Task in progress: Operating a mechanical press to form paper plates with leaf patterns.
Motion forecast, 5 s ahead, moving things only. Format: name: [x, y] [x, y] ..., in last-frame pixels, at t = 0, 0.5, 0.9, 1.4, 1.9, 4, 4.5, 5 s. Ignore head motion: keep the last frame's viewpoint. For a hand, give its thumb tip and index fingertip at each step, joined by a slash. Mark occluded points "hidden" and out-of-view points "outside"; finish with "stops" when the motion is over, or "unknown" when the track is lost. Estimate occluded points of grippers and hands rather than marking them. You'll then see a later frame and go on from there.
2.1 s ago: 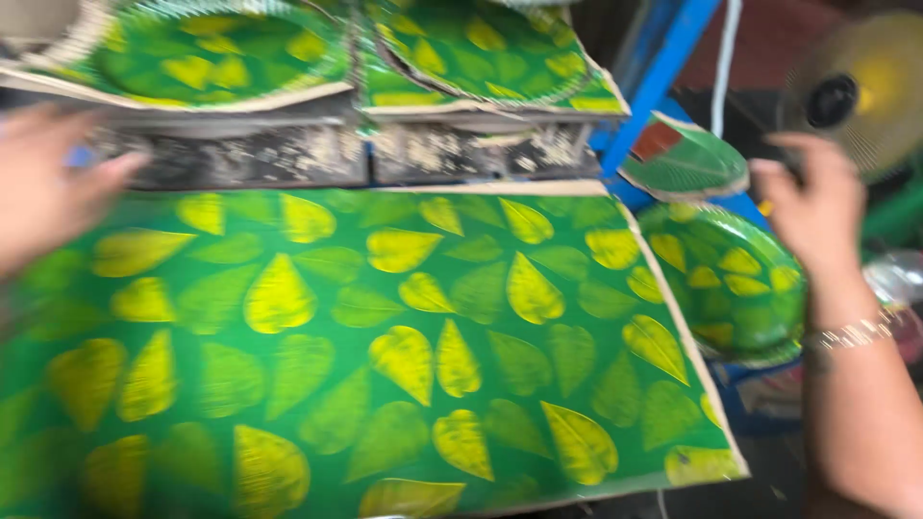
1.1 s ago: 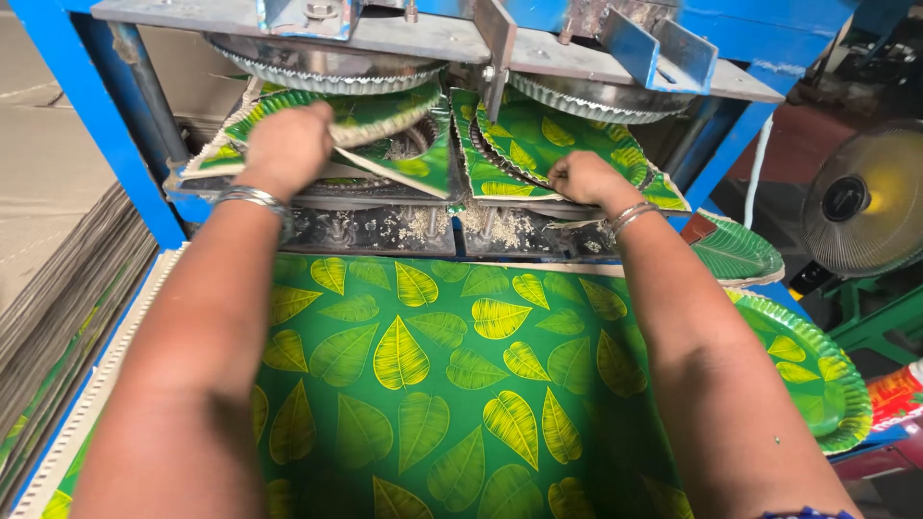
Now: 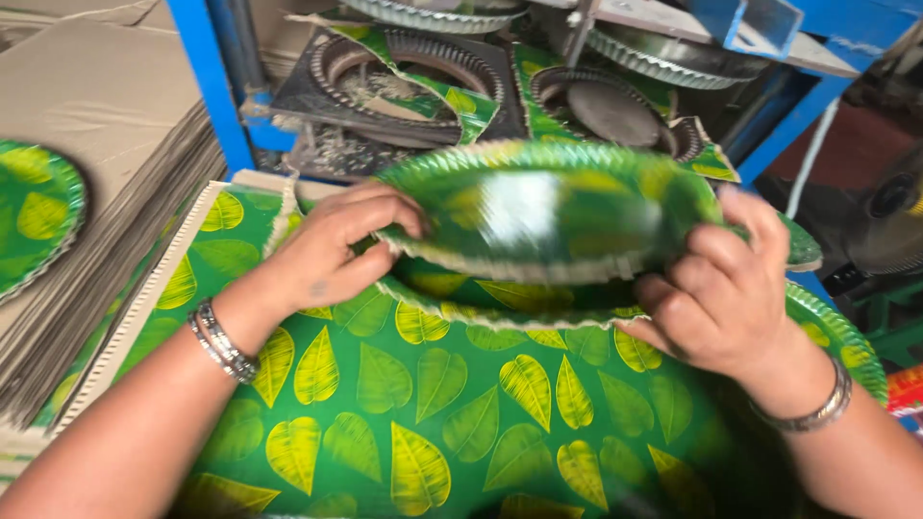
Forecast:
leaf-patterned paper plate: [498, 296] [418, 96] [230, 84] hidden hidden hidden hidden hidden
leaf-patterned paper plate: [541, 209] [271, 217] [119, 221] outside outside stops
leaf-printed cardboard sheet: [454, 382] [454, 382] [454, 382] [454, 382] [452, 338] [472, 282] [450, 102] [436, 144]
green cardboard offcut: [293, 216] [260, 280] [294, 225] [95, 211] [179, 174] stops
left hand: [393, 244]/[409, 225] [283, 164]/[223, 116] [4, 119]/outside [23, 285]/[23, 263] [154, 431]/[129, 385] unknown
right hand: [609, 301]/[653, 279] [439, 302]/[441, 209] [228, 312]/[222, 306] [224, 342]/[227, 331] [508, 347]/[467, 278] [800, 320]/[753, 259] [595, 132]/[573, 105] [586, 189]/[563, 155]

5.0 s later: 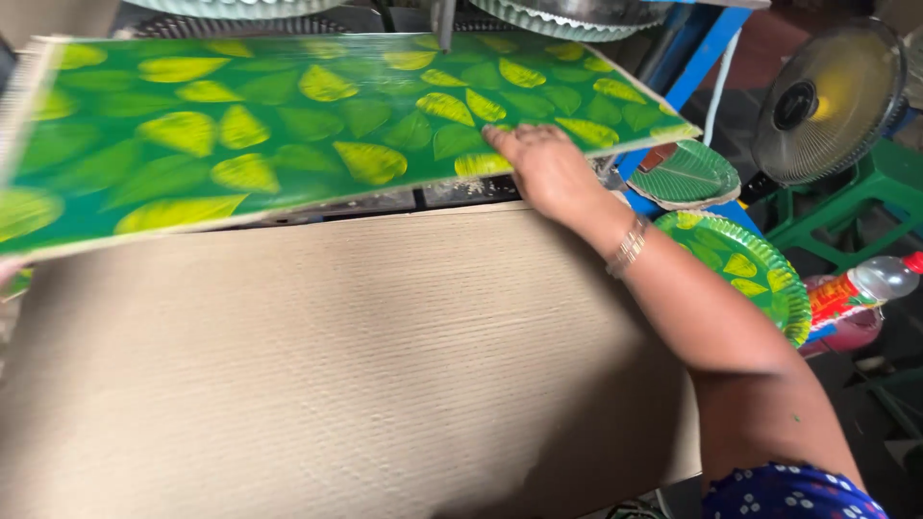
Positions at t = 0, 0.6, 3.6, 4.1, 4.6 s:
leaf-printed cardboard sheet: [339, 123] [392, 76] hidden hidden hidden
stack of leaf-patterned plates: [736, 281] [736, 281] [690, 228] [220, 396] outside
left hand: [76, 244]/[44, 211] [117, 163]/[63, 141] [122, 493]/[44, 392] outside outside
right hand: [522, 162]/[488, 126] [665, 118]/[683, 108] [777, 324]/[783, 284] [516, 384]/[493, 354] [537, 352]/[520, 308]

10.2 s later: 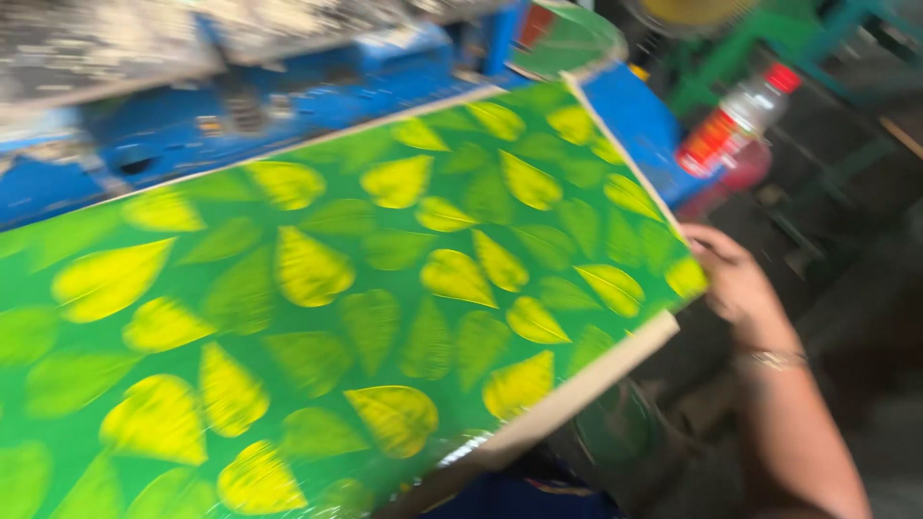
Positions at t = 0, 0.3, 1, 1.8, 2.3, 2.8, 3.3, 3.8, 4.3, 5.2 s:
leaf-printed cardboard sheet: [339, 303] [371, 319] stops
leaf-patterned paper plate: hidden hidden outside outside outside [52, 343] hidden outside outside hidden
bunch of green cardboard offcuts: hidden hidden [211, 16] [211, 16] [211, 16] [211, 16] [211, 16] [211, 16] [216, 51] hidden
right hand: [695, 248]/[682, 235] [678, 98]/[693, 75] outside outside outside [345, 200]/[323, 191] [378, 188]/[363, 180] [410, 115]/[419, 58] [318, 88]/[317, 31] outside

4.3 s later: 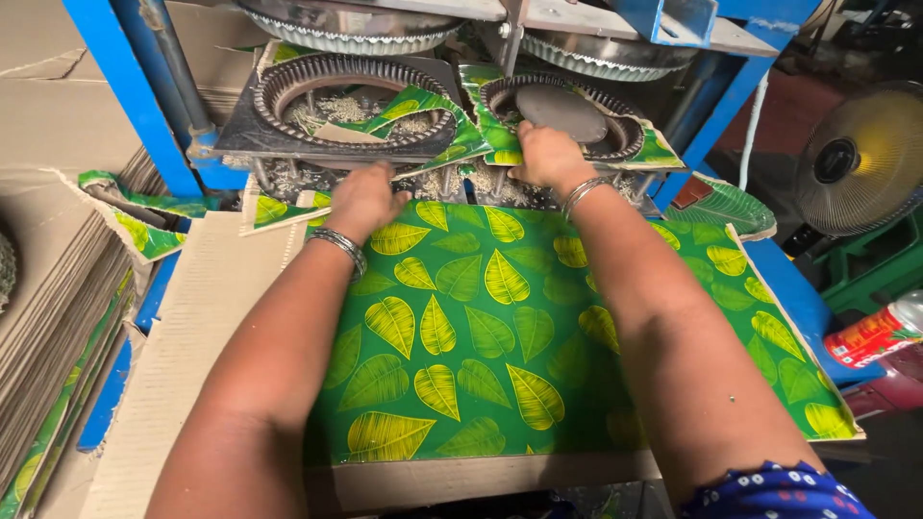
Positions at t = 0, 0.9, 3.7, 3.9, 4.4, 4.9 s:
leaf-printed cardboard sheet: [534, 332] [534, 332] [410, 157] [451, 105] stops
bunch of green cardboard offcuts: [476, 137] [53, 215] [127, 252] stops
left hand: [408, 195]/[382, 186] [108, 290]/[105, 232] [76, 198]/[10, 150] [182, 147]/[111, 103] [257, 156]/[205, 134] [250, 146]/[204, 121]
right hand: [515, 173]/[526, 141] [193, 241]/[169, 239] [813, 189]/[798, 183] [750, 147]/[735, 143] [690, 141]/[691, 139] [679, 146]/[680, 147]

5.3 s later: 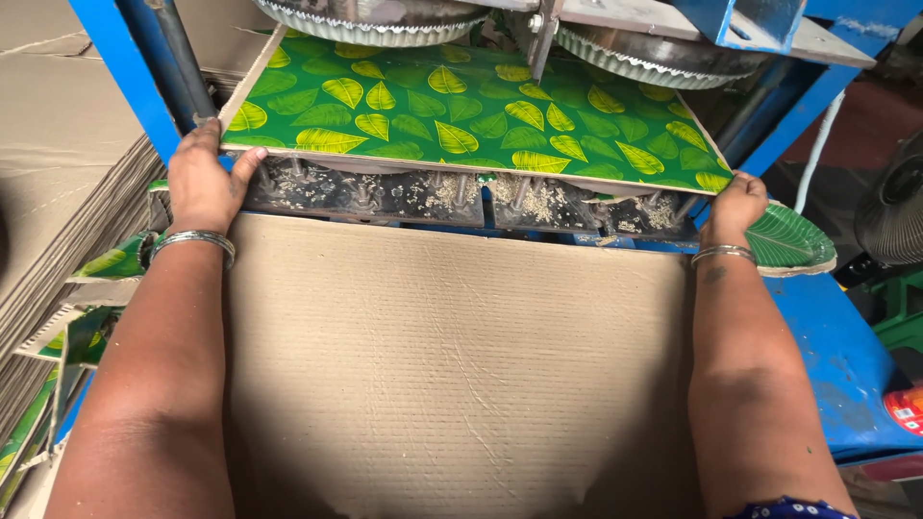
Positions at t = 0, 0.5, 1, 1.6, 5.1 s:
leaf-printed cardboard sheet: [483, 108] [477, 104] [465, 103] [472, 92] hidden
left hand: [264, 154]/[213, 122] [267, 144]/[224, 114] [256, 139]/[215, 111] [255, 136]/[206, 110] [53, 447]/[46, 458]

